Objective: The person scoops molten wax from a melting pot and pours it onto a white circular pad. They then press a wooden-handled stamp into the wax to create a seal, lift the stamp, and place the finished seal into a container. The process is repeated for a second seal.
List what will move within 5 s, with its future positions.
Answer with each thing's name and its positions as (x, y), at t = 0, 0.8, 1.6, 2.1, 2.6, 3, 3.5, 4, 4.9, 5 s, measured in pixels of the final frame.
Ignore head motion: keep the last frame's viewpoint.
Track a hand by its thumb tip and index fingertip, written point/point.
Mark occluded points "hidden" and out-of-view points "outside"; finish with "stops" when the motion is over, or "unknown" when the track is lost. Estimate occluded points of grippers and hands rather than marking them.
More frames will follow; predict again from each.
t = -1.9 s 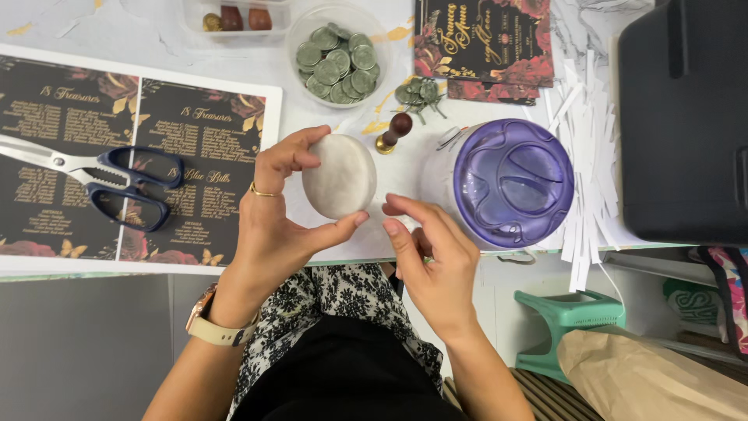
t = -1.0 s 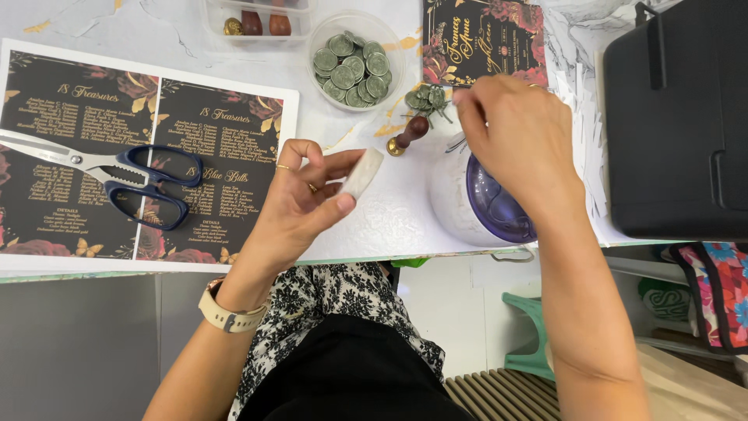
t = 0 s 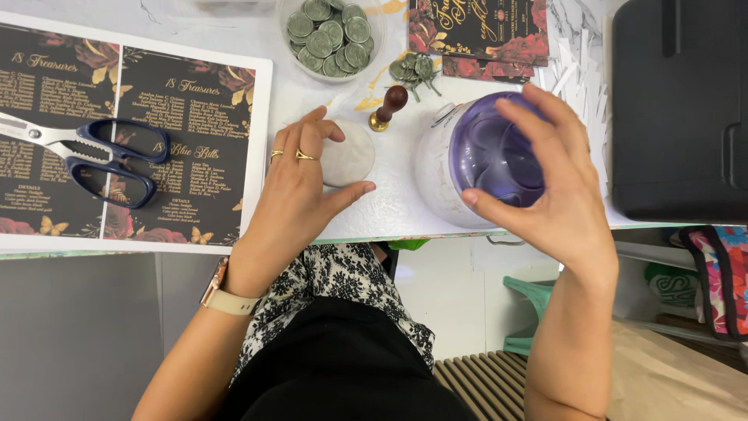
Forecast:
translucent purple pot lid: (505, 160) (562, 138) stops
wax-coated metal spoon: hidden (508, 181) (502, 180) (507, 169) (491, 193) (512, 163) (516, 176) (553, 146) (523, 179) (531, 165)
left hand: (371, 185)/(337, 141) (371, 182)/(354, 172) (476, 218)/(466, 170) (504, 235)/(494, 124) (496, 235)/(494, 129) stops
right hand: (469, 196)/(504, 108) (564, 136)/(578, 90) (532, 188)/(537, 181) (535, 186)/(522, 169) (515, 223)/(509, 208) (554, 171)/(525, 168) (553, 156)/(529, 175) (604, 163)/(578, 161) (560, 179)/(543, 180) (569, 163)/(550, 167)

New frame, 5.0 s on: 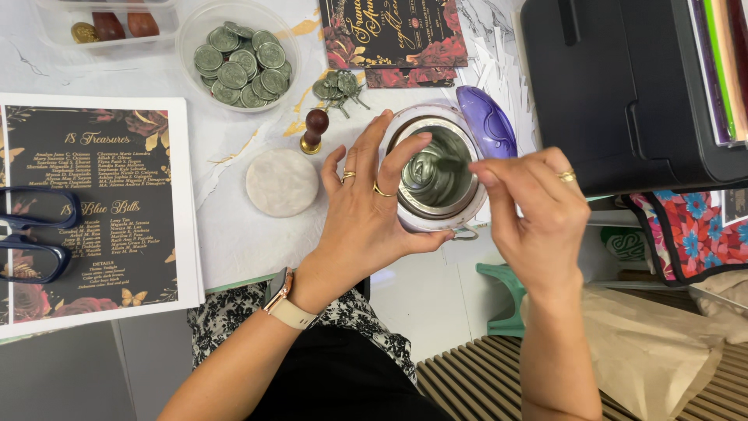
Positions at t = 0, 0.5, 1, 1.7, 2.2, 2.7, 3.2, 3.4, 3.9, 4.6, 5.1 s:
white circular marble pad: (282, 182) (282, 182) (282, 182) (282, 182) (282, 182) (282, 182) (294, 197) (315, 212) (372, 190) (378, 161) (416, 179)
wax-coated metal spoon: (460, 166) (443, 161) (420, 189) (448, 165) (451, 182) (460, 177) (488, 156) (492, 156) (501, 161) (518, 158) (500, 164)
left hand: (448, 239)/(422, 139) (447, 238)/(421, 141) (444, 235)/(422, 142) (447, 240)/(422, 143) (451, 240)/(423, 141) (316, 228)/(272, 179) (319, 228)/(271, 209) (341, 246)/(281, 238) (389, 227)/(360, 204) (396, 190)/(384, 166) (428, 217)/(418, 175)
right hand: (490, 162)/(475, 168) (470, 170)/(454, 165) (452, 198)/(432, 192) (492, 173)/(467, 175) (483, 169)/(469, 176) (476, 158)/(475, 165) (547, 153)/(516, 158) (566, 151)/(530, 154) (576, 153)/(538, 159) (604, 149)/(564, 154) (589, 159)/(549, 161)

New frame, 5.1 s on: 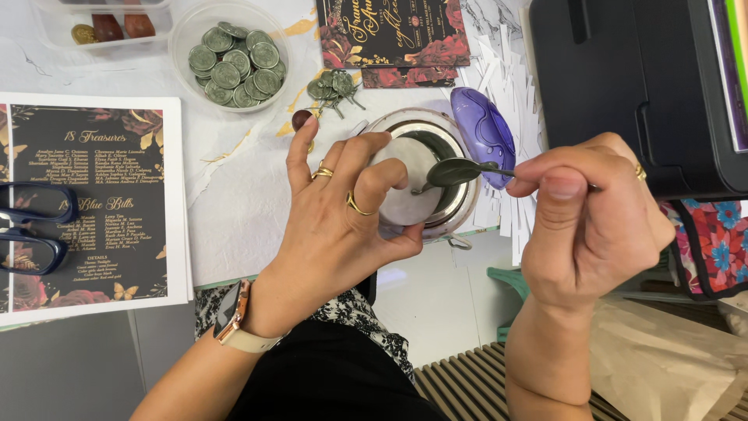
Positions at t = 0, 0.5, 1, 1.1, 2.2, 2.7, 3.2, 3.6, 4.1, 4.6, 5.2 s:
white circular marble pad: (401, 181) (397, 185) (397, 195) (398, 197) (387, 201) (390, 208) (390, 212) (382, 211) (369, 210) (372, 211) (377, 220)
wax-coated metal spoon: (477, 168) (459, 187) (469, 180) (467, 180) (447, 213) (461, 204) (442, 192) (418, 193) (401, 209) (425, 231) (447, 223)
left hand: (415, 220)/(397, 177) (413, 226)/(390, 181) (415, 233)/(387, 196) (416, 234)/(387, 197) (411, 241)/(370, 201) (409, 245)/(370, 211) (409, 253)/(372, 218) (400, 253)/(361, 212) (392, 245)/(348, 208) (396, 247)/(346, 215) (397, 253)/(351, 226)
right hand: (565, 165)/(531, 166) (544, 185)/(510, 187) (553, 174)/(518, 177) (552, 173)/(517, 176) (533, 210)/(503, 211) (544, 198)/(508, 203) (513, 191)/(487, 192) (489, 191)/(465, 189) (483, 215)/(461, 209) (508, 241)/(486, 229) (532, 230)/(506, 224)

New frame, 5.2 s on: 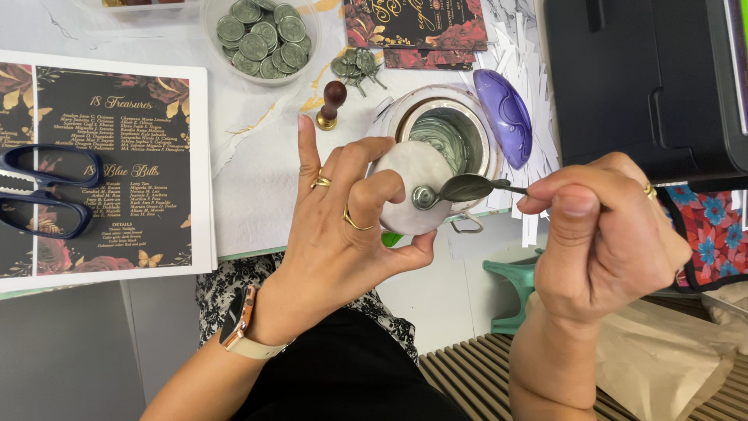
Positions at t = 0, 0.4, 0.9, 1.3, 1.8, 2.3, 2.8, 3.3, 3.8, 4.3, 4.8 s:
white circular marble pad: (410, 188) (412, 194) (404, 193) (399, 189) (397, 190) (395, 190) (401, 195) (404, 201) (400, 198) (391, 200) (392, 203)
wax-coated metal spoon: (489, 185) (481, 177) (463, 167) (453, 172) (448, 178) (451, 193) (471, 190) (458, 183) (448, 194) (463, 197) (437, 199)
left hand: (427, 223)/(392, 188) (430, 234)/(395, 197) (425, 232)/(387, 193) (419, 227)/(382, 190) (418, 227)/(379, 189) (416, 228)/(377, 190) (420, 231)/(382, 199) (424, 240)/(384, 207) (418, 237)/(379, 203) (413, 234)/(364, 204) (410, 240)/(365, 209)
right hand: (579, 185)/(544, 187) (561, 173)/(523, 177) (533, 165)/(502, 167) (511, 172)/(492, 173) (504, 189)/(484, 185) (515, 212)/(492, 201) (542, 202)/(516, 196) (523, 194)/(502, 190) (519, 216)/(494, 201) (533, 217)/(510, 209) (497, 235)/(479, 224)

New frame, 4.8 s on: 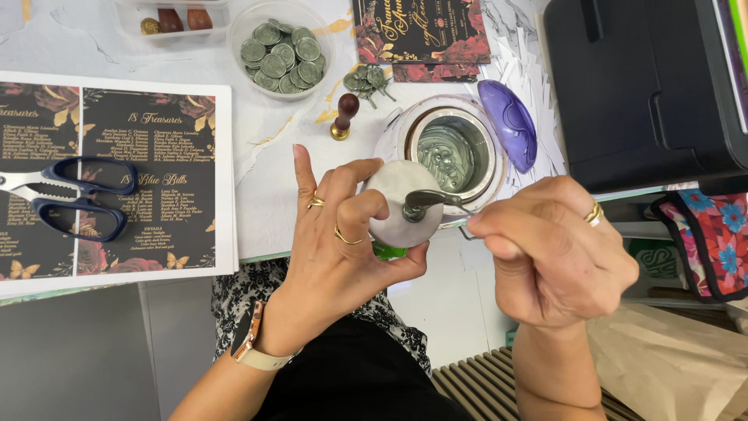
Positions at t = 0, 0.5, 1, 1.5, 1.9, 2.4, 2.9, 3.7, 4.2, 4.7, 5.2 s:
white circular marble pad: (402, 203) (382, 189) (307, 172) (303, 170) (303, 166) (302, 170) (304, 167) (301, 178) stops
translucent purple pot lid: (507, 126) (507, 126) (507, 126) (506, 124) (550, 98) (453, 157) (451, 153) (463, 145) stops
wax-coated metal spoon: (444, 199) (477, 190) (452, 162) (466, 181) (466, 181) hidden hidden hidden hidden hidden hidden
wooden-handled brass seal stamp: (345, 116) (345, 116) (345, 116) (345, 116) (345, 116) (345, 116) (345, 116) (332, 121) (328, 159) (323, 161) (319, 167)
left hand: (419, 240)/(377, 207) (410, 225)/(356, 197) (339, 202)/(268, 186) (327, 197)/(276, 176) (323, 195)/(281, 174) (322, 199)/(288, 163) (326, 196)/(290, 160) (330, 203)/(283, 170) (332, 202)/(289, 167) (332, 199)/(294, 161) (328, 204)/(288, 163)
right hand: (501, 225)/(484, 216) (544, 230)/(519, 209) (477, 172)/(467, 165) (530, 113)/(519, 96) (582, 92)/(578, 71) (479, 148)/(450, 137) (480, 139)/(458, 126) (341, 121)/(319, 80) (322, 156)/(316, 111) (314, 159)/(315, 116) (311, 165)/(310, 123)

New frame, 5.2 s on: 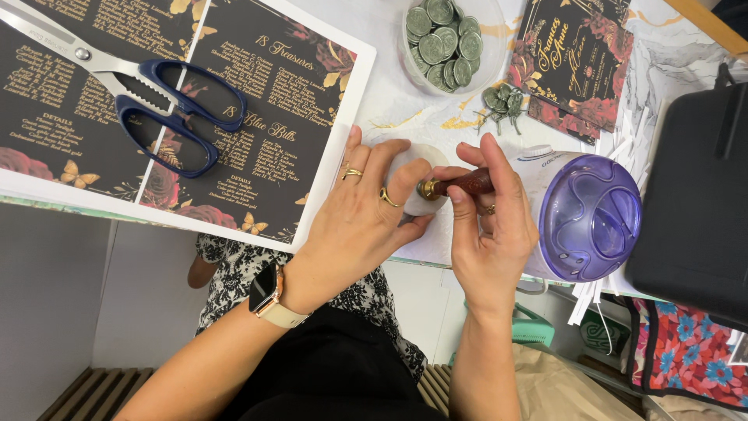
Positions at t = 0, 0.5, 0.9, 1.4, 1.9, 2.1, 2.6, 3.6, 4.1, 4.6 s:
wooden-handled brass seal stamp: (458, 185) (457, 186) (455, 187) (452, 186) (450, 188) (450, 188) (450, 188) (449, 190) (471, 193) (451, 180)
right hand: (460, 184)/(487, 141) (460, 184)/(485, 143) (454, 183)/(480, 145) (451, 182)/(476, 148) (452, 186)/(474, 150) (453, 185)/(473, 150) (453, 186)/(472, 154) (450, 188)/(471, 155) (466, 190)/(508, 158) (443, 176)/(476, 155)

